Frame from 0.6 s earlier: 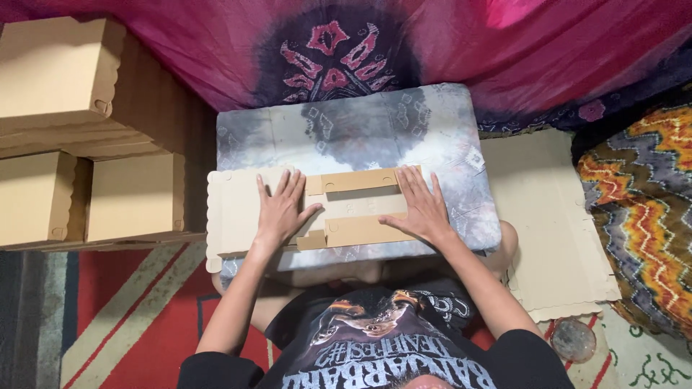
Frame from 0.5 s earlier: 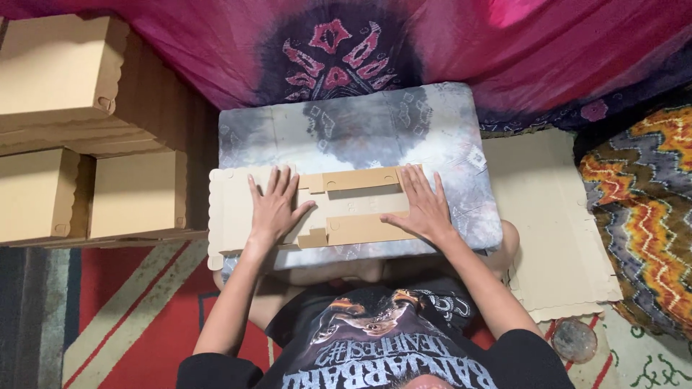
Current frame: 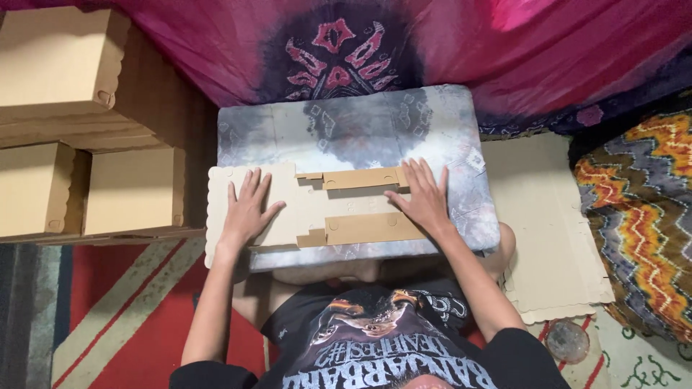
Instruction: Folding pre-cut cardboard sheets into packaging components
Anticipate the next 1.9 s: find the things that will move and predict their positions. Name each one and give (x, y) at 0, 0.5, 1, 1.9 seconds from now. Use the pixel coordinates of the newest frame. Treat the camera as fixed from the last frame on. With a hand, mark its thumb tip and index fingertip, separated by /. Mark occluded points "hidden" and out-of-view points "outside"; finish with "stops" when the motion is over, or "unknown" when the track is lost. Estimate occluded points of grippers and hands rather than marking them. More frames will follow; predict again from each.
pre-cut cardboard sheet with folded flaps: (320, 209) (321, 206) (387, 209) (387, 205)
left hand: (286, 201)/(271, 175) (272, 195)/(247, 155) (312, 191)/(315, 177) (327, 202)/(325, 181)
right hand: (384, 193)/(403, 162) (362, 184)/(355, 178) (408, 179)/(411, 164) (327, 202)/(323, 178)

